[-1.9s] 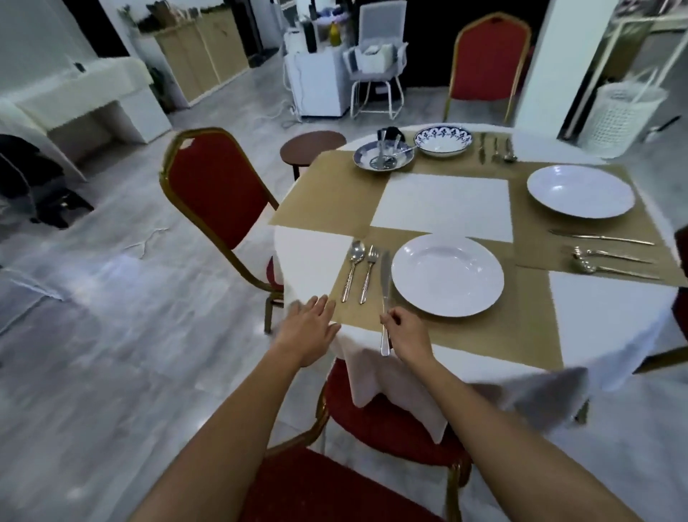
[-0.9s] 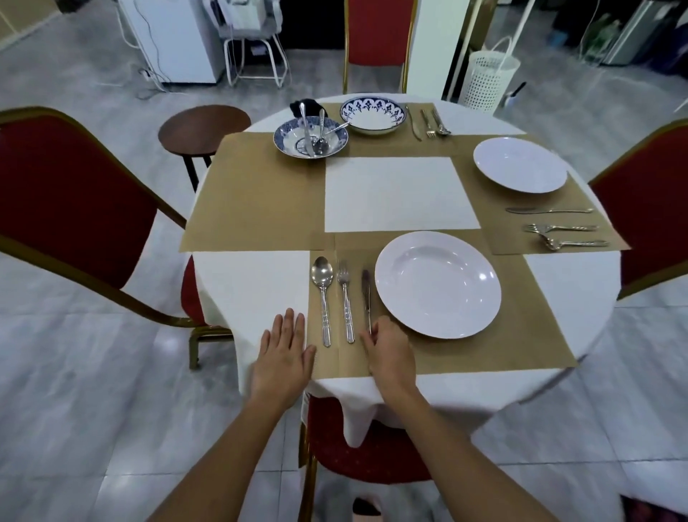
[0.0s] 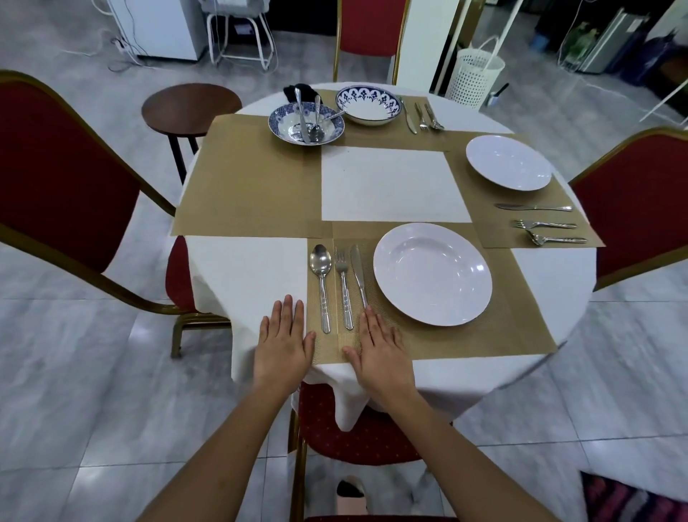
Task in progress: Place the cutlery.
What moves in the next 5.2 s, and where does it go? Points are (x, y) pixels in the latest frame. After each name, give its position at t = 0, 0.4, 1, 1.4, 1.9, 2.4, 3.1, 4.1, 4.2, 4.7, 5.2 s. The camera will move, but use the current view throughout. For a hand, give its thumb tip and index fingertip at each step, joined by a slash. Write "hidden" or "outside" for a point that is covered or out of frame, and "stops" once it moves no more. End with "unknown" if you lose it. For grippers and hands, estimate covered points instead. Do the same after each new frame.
left hand: (310, 331)/(294, 298) (310, 331)/(296, 297) (314, 328)/(295, 298) (342, 314)/(329, 274) (524, 312)/(501, 262) (615, 286)/(577, 248) (624, 169)/(594, 152) (590, 87)/(569, 83) (580, 83)/(559, 81) (521, 58)/(506, 62) (439, 53)/(427, 59)
right hand: (350, 346)/(364, 308) (345, 340)/(364, 305) (341, 339)/(361, 305) (413, 332)/(421, 292) (601, 312)/(605, 271) outside (681, 136)/(659, 112) (615, 60)/(592, 48) (598, 58)/(575, 47) (514, 28)/(494, 21) (428, 29)/(409, 26)

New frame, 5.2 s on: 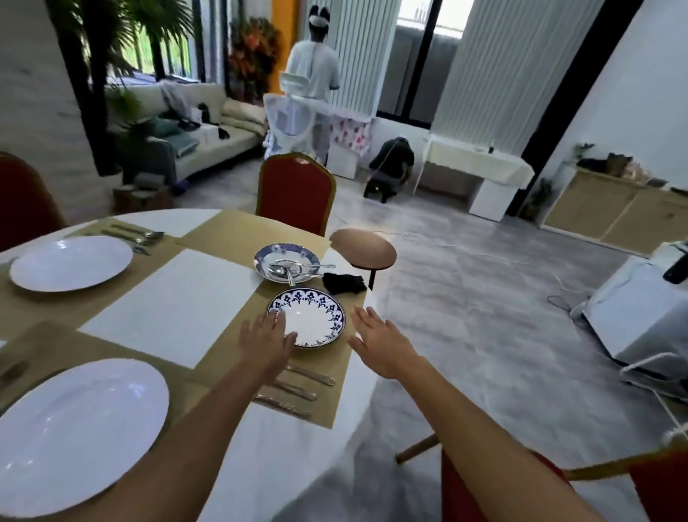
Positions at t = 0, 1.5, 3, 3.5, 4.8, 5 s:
silver spoon: (292, 269) (292, 269) (292, 270) (293, 274) (330, 229) (326, 226)
silver fork: hidden (310, 261) hidden (301, 270) (315, 209) (312, 208)
left hand: (293, 330)/(281, 308) (312, 265)/(290, 261) (293, 272)/(286, 269) (297, 271)/(296, 279) (333, 227)/(336, 225) (330, 224)/(332, 223)
right hand: (350, 333)/(353, 308) (316, 248)/(304, 240) (303, 260)/(300, 256) (297, 264)/(297, 272) (317, 210)/(319, 209) (317, 208)/(312, 210)

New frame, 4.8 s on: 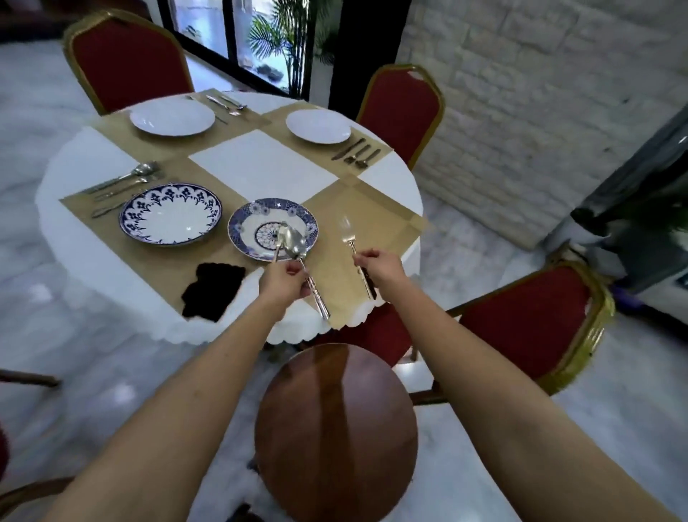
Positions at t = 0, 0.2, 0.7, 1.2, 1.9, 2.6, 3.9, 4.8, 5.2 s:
silver spoon: (305, 271) (325, 277) (361, 257) (386, 223) (373, 222) (372, 215) stops
silver fork: (357, 256) (370, 260) (408, 221) (402, 206) (398, 211) (385, 205) (377, 207) stops
left hand: (305, 271)/(305, 275) (325, 278)/(323, 280) (362, 256)/(359, 255) (388, 224)/(389, 223) (377, 218)/(374, 225) (397, 222)/(369, 207) (388, 235)/(360, 224) (322, 298)/(295, 296) (327, 297)/(299, 278)
right hand: (354, 259)/(354, 259) (372, 269)/(370, 264) (411, 226)/(410, 222) (404, 207)/(402, 205) (398, 207)/(395, 205) (391, 205)/(385, 205) (384, 207)/(379, 210) (280, 245)/(284, 255) (277, 247)/(285, 239)

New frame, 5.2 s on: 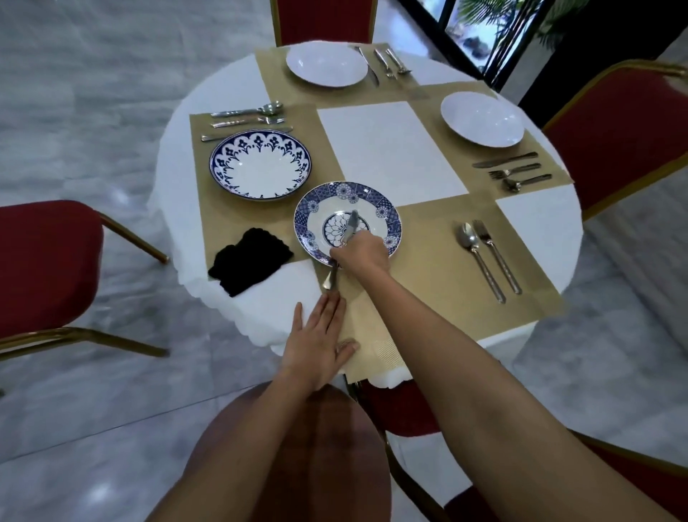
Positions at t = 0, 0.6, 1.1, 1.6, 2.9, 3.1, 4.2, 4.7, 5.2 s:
silver table knife: (342, 249) (362, 245) (492, 251) (519, 252) (513, 253) stops
blue-rimmed plate with floral medallion: (347, 224) (347, 224) (347, 224) (347, 224) (347, 224) (347, 224) (392, 247) (418, 262) (417, 265)
left hand: (356, 339)/(340, 296) (370, 339)/(343, 295) (456, 325)/(417, 286) (471, 309)/(442, 272) (419, 324)/(377, 285) (382, 325)/(347, 287) (357, 317)/(328, 281) stops
right hand: (334, 249)/(353, 242) (369, 255)/(373, 247) (498, 264)/(503, 265) (526, 263)/(527, 271) (498, 245)/(492, 237) (439, 255)/(432, 244) (429, 275)/(432, 267) (454, 294)/(458, 285) (445, 300)/(452, 287)

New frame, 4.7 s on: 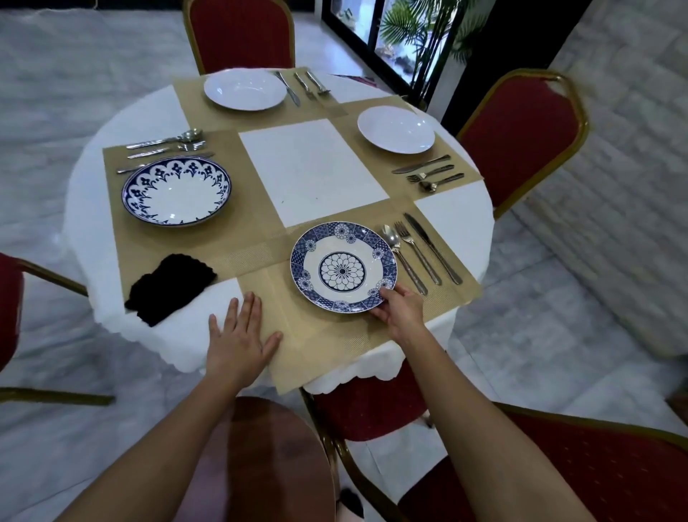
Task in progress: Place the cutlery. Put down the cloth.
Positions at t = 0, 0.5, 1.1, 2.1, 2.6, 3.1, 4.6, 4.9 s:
left hand: (278, 330)/(255, 295) (279, 329)/(256, 294) (274, 332)/(255, 295) (103, 318)/(107, 278) (74, 227)/(96, 193) (136, 212)/(162, 187) (189, 271)/(214, 267) (194, 268)/(211, 274)
right hand: (377, 292)/(383, 284) (369, 299)/(374, 286) (375, 302)/(385, 295) (207, 322)/(236, 290) (164, 249)/(201, 231) (206, 249)/(241, 242) (160, 307)/(171, 323) (166, 300)/(170, 311)

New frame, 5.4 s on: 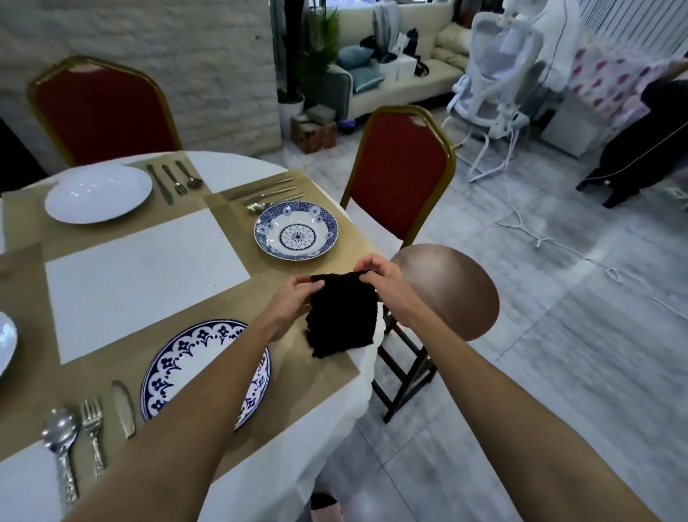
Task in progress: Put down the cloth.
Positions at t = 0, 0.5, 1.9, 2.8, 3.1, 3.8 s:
black cloth: (342, 312) (348, 265) (350, 284) (390, 264) (422, 287) (452, 290)
left hand: (322, 286)/(321, 281) (348, 231)/(350, 229) (316, 275)/(316, 243) (360, 243)/(358, 237) (396, 262)/(399, 261) (432, 287)/(433, 285)
right hand: (362, 279)/(354, 273) (381, 251)/(381, 244) (379, 253)/(386, 237) (424, 250)/(430, 248) (455, 267)/(458, 266) (478, 293)/(477, 291)

